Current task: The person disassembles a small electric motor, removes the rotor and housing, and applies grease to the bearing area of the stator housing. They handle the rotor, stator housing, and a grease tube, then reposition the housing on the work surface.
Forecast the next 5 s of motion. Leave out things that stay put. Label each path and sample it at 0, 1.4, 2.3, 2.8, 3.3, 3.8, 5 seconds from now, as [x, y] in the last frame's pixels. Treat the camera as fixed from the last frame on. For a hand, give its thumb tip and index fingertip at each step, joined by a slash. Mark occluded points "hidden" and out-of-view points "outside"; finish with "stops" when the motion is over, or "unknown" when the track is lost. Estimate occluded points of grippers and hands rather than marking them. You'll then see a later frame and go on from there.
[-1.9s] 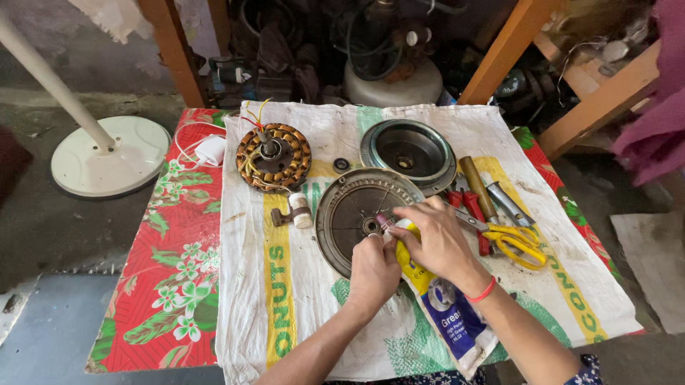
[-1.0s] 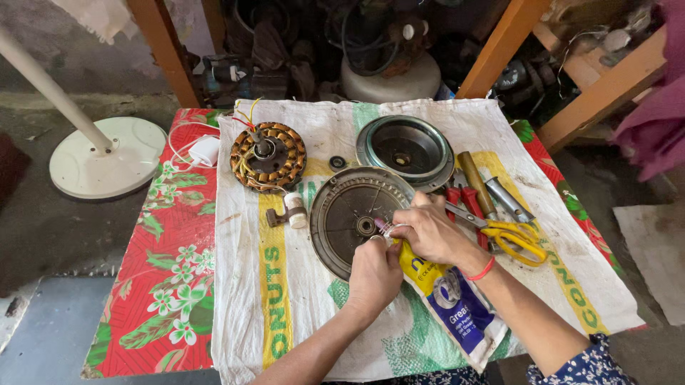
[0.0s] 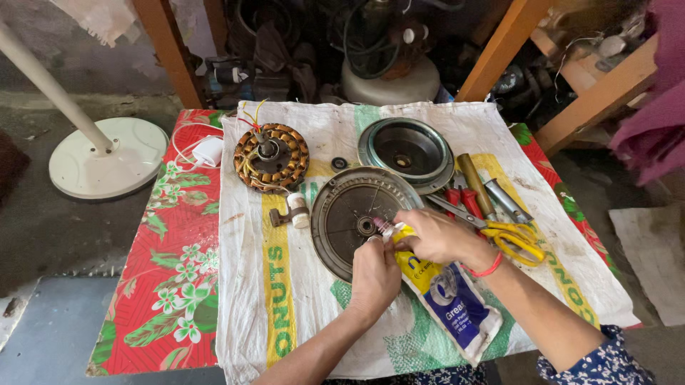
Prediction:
yellow and blue grease pouch: [445, 288] [443, 284] [446, 291] [452, 291] [447, 289] [435, 301] [479, 238]
left hand: [389, 244]/[390, 252] [388, 250]/[390, 256] [390, 250]/[390, 258] [401, 250]/[391, 260] [341, 203]/[326, 192] [392, 238]/[391, 229] [457, 179]/[441, 177]
right hand: [400, 243]/[398, 224] [399, 235]/[401, 233] [400, 237]/[373, 218] [398, 234]/[382, 196] [399, 230]/[391, 195] [405, 226]/[385, 207] [582, 199]/[648, 172]

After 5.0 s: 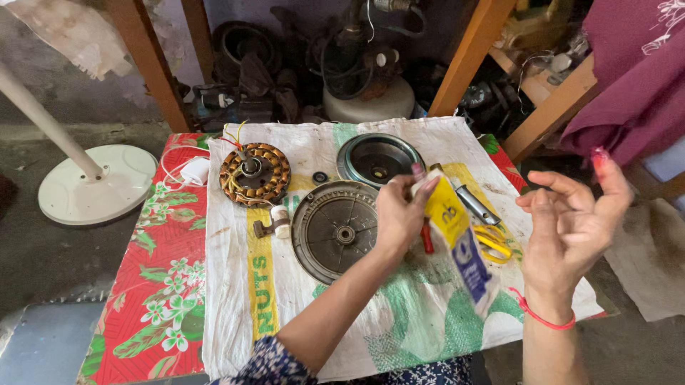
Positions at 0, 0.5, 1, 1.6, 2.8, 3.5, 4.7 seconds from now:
yellow and blue grease pouch: [458, 237] [460, 215] stops
round grey motor housing cover with central bearing: [344, 233] [360, 229] [376, 206] stops
left hand: [433, 184]/[421, 184] [337, 196]/[317, 195] [339, 178]/[339, 176] [334, 181]/[335, 177] [338, 184]/[336, 179] stops
right hand: [535, 193]/[585, 167] [404, 244]/[397, 224] [398, 228]/[387, 204] [390, 240]/[383, 203] [392, 236]/[382, 204] [395, 237]/[381, 202] [379, 235]/[377, 211]

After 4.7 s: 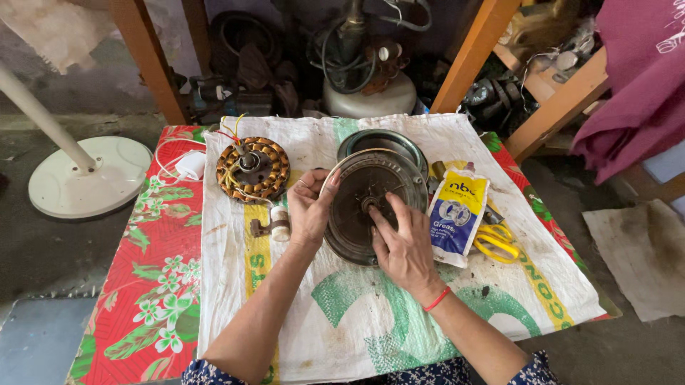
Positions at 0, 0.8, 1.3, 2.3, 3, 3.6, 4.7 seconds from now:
right hand: [376, 233]/[374, 209] [375, 236]/[376, 208] [382, 233]/[383, 201] [379, 238]/[376, 199] [373, 233]/[384, 198] [369, 234]/[372, 211] [379, 228]/[384, 202]

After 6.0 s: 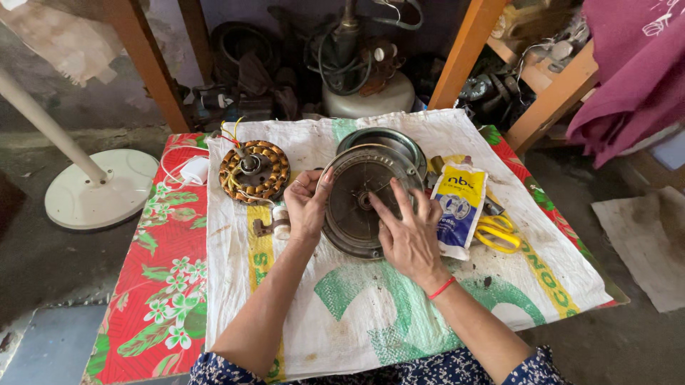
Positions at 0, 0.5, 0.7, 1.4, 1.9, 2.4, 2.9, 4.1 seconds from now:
right hand: [384, 224]/[375, 194] [381, 229]/[372, 202] [377, 232]/[364, 203] [383, 228]/[374, 192] [406, 219]/[403, 193] [364, 237]/[372, 197] [357, 240]/[371, 197] [399, 201]/[388, 204]

